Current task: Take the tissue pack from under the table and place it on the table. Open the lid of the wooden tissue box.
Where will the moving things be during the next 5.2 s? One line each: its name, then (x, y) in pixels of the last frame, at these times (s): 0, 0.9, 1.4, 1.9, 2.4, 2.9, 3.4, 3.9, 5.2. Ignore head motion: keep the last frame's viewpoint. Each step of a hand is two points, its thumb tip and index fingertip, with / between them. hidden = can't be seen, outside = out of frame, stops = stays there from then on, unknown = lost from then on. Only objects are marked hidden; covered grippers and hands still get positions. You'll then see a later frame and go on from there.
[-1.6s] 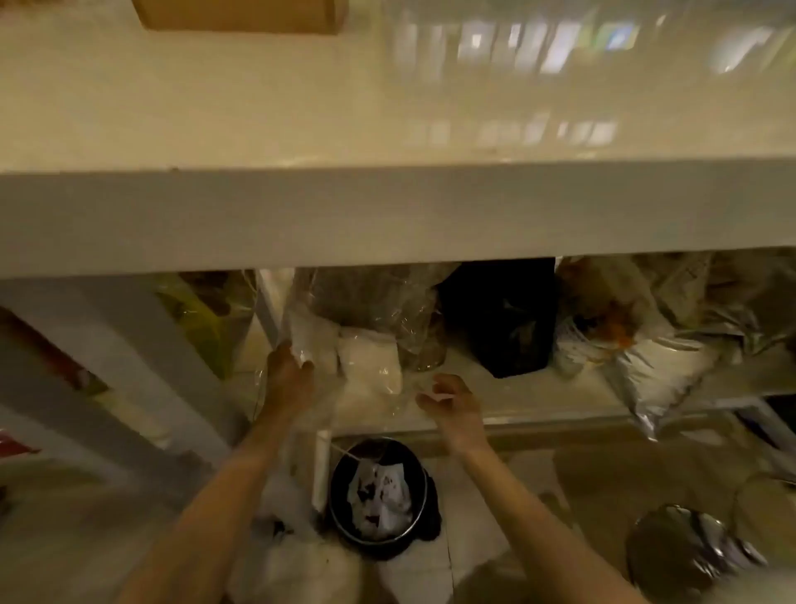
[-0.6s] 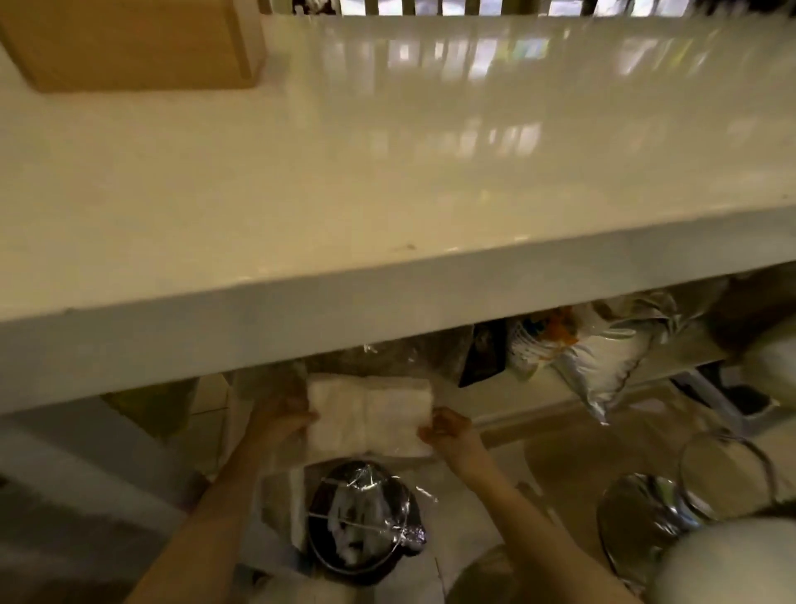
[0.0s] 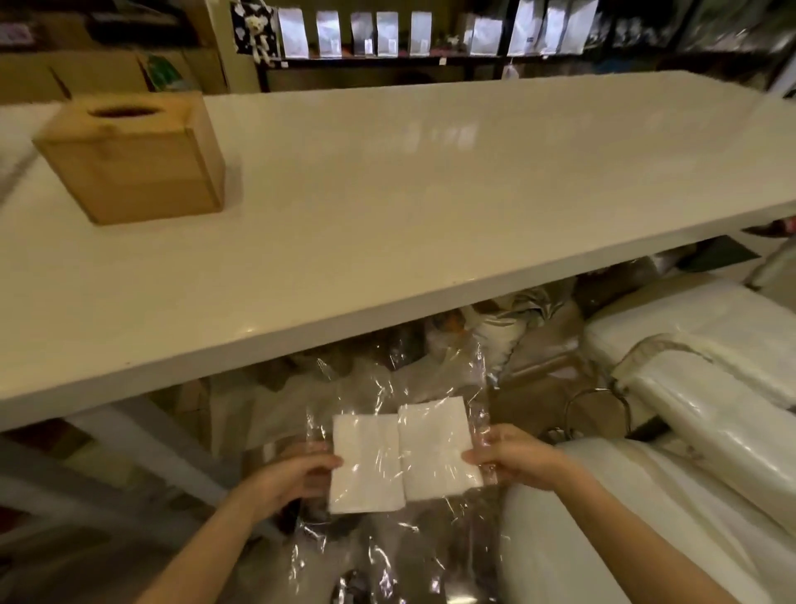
clear plastic wrapper: (398, 467) (497, 267) (363, 171) (367, 188) (364, 187) (355, 191) (343, 143) stops
stack of white tissues: (367, 463) (432, 311) (328, 175) (335, 189) (347, 170) (335, 172) (312, 144) stops
stack of white tissues: (439, 448) (617, 268) (408, 143) (400, 147) (406, 157) (393, 147) stops
wooden tissue box lid with oval hole: (124, 115) (124, 115) (124, 115) (124, 115) (124, 115) (124, 115) (124, 115) (132, 113) (119, 50)
left hand: (343, 471)/(342, 459) (409, 300)/(419, 271) (305, 161)/(300, 158) (304, 140)/(265, 176) (346, 163)/(355, 143) (342, 168)/(342, 136) (234, 60)/(216, 6) (114, 108)/(103, 77) outside
right hand: (461, 464)/(457, 461) (637, 288)/(575, 270) (445, 170)/(446, 159) (432, 174)/(454, 134) (383, 178)/(377, 149) (370, 160)/(366, 132) (226, 83)/(224, 43) (164, 129)/(160, 82) (186, 47)/(194, 73)

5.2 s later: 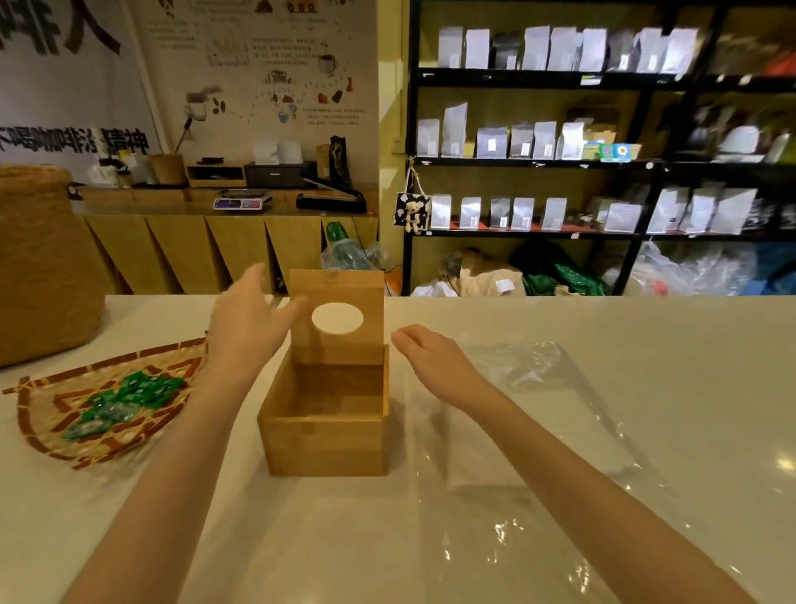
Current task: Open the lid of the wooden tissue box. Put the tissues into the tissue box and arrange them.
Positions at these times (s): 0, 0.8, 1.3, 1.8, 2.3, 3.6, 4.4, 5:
clear plastic wrapper: (547, 473) (535, 483) (548, 487) (541, 478) (525, 463) (542, 464) stops
stack of white tissues: (485, 451) (485, 451) (485, 451) (485, 451) (519, 460) (714, 561) (419, 398) (335, 377)
stack of white tissues: (578, 436) (565, 428) (563, 416) stops
left hand: (310, 294)/(267, 264) (584, 587)/(590, 511) (585, 564)/(590, 538) (532, 428)/(528, 388) (464, 407)/(463, 387) (564, 385)/(650, 472) (394, 386)/(391, 396) (300, 354)/(295, 366)
right hand: (391, 329)/(388, 336) (507, 444)/(538, 394) (596, 507)/(577, 497) (553, 540)/(524, 460) (521, 520)/(506, 440) (766, 584)/(736, 526) (453, 377)/(436, 389) (366, 348)/(369, 356)

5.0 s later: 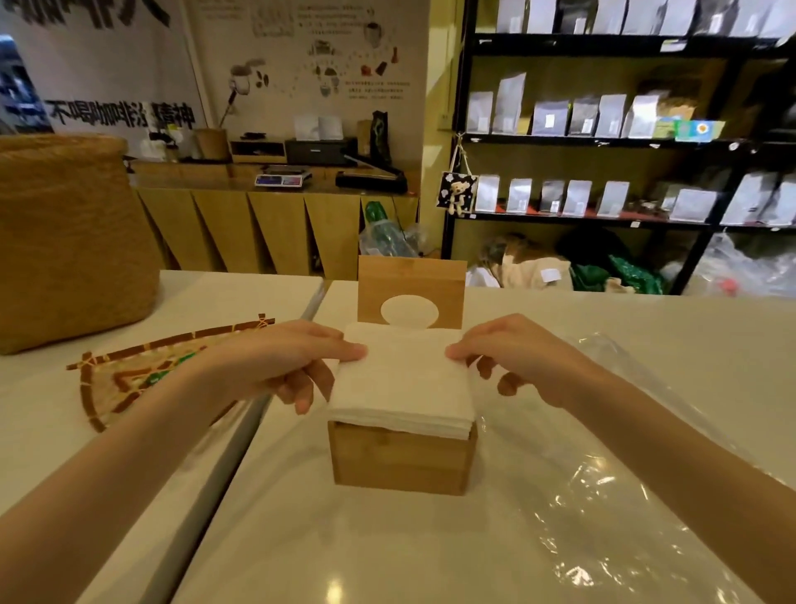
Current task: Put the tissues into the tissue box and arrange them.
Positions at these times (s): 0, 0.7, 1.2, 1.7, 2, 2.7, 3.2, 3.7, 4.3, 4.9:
clear plastic wrapper: (616, 486) (616, 486) (616, 486) (616, 486) (616, 486) (616, 486) (576, 474) (595, 484) (547, 469) (554, 469)
stack of white tissues: (403, 377) (409, 396) (405, 403) (406, 406) (405, 409) (393, 393) stops
stack of white tissues: (647, 436) (647, 436) (647, 436) (647, 436) (647, 436) (647, 436) (647, 436) (647, 436) (654, 438) outside
left hand: (370, 351)/(364, 364) (385, 380)/(362, 396) (365, 379)/(352, 378) (368, 408)/(359, 372) (346, 403)/(359, 377) (708, 479)/(656, 443) outside outside (616, 401)/(611, 386) (602, 407)/(602, 386)
right hand: (442, 347)/(444, 357) (436, 370)/(443, 368) (451, 375)/(454, 379) (433, 420)/(441, 385) (459, 413)/(453, 394) (572, 420)/(555, 355) outside outside/(737, 581) (670, 489)/(666, 435) outside

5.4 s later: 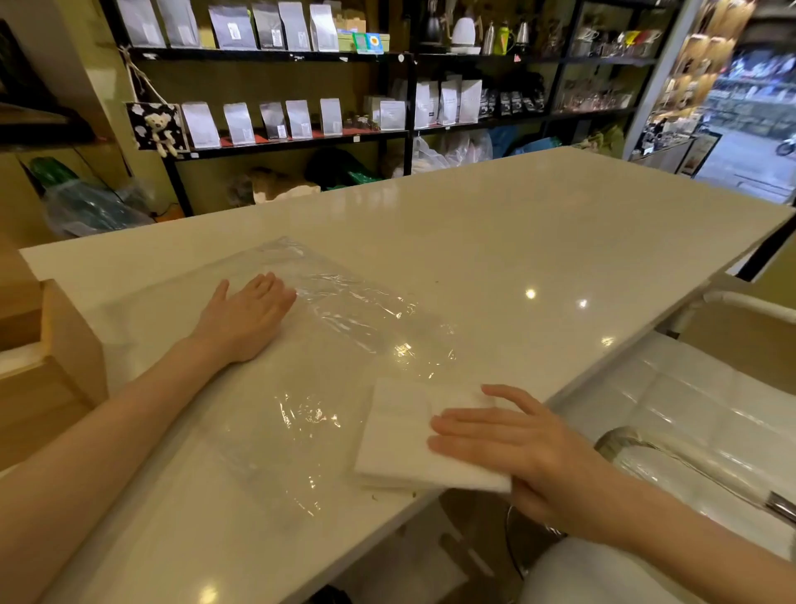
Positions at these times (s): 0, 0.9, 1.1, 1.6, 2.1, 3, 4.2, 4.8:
stack of white tissues: (429, 436) (139, 302) (22, 332) outside outside outside outside hidden
wooden tissue box lid with oval hole: (12, 271) (12, 271) (12, 271) (12, 271) (12, 271) (12, 271) outside outside
left hand: (282, 299)/(279, 277) (96, 289)/(85, 267) outside outside outside outside outside outside
right hand: (470, 471)/(421, 434) (162, 256)/(160, 269) (44, 292)/(50, 297) outside/(1, 292) (2, 306)/(29, 299) (22, 375)/(32, 325) outside outside

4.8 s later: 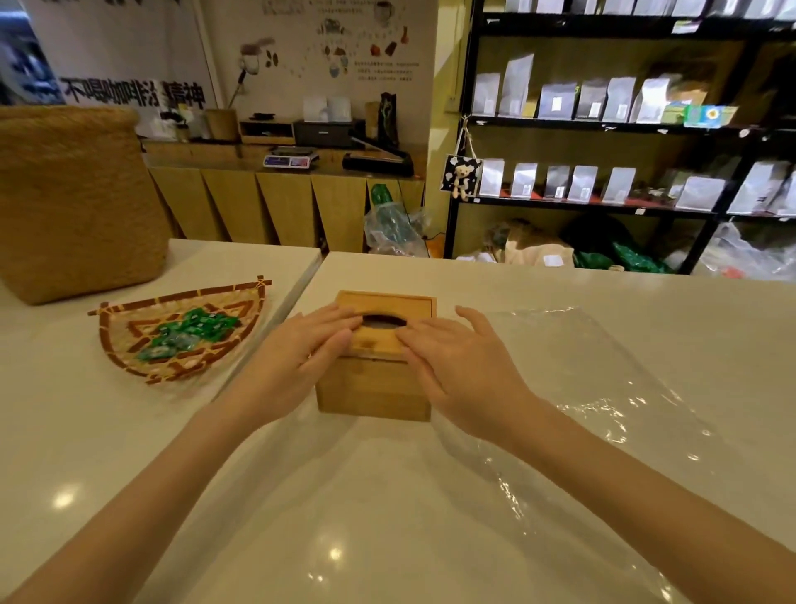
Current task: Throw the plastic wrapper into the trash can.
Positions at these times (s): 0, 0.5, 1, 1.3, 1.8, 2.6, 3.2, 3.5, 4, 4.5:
clear plastic wrapper: (566, 430) (566, 430) (552, 431) (581, 435) (608, 441) (639, 402) (663, 359) (640, 488) outside outside
left hand: (352, 327)/(372, 305) (494, 395)/(481, 380) (500, 418)/(464, 402) (510, 416)/(491, 353) (528, 380)/(527, 363) (575, 318)/(572, 305) (642, 366)/(585, 337) (553, 458)/(557, 414) outside unknown
right hand: (405, 353)/(394, 337) (536, 344)/(518, 331) (658, 413)/(676, 406) (696, 407)/(692, 377) (717, 395)/(714, 374) (688, 350)/(671, 311) (760, 332)/(732, 317) (748, 449)/(712, 442) outside outside

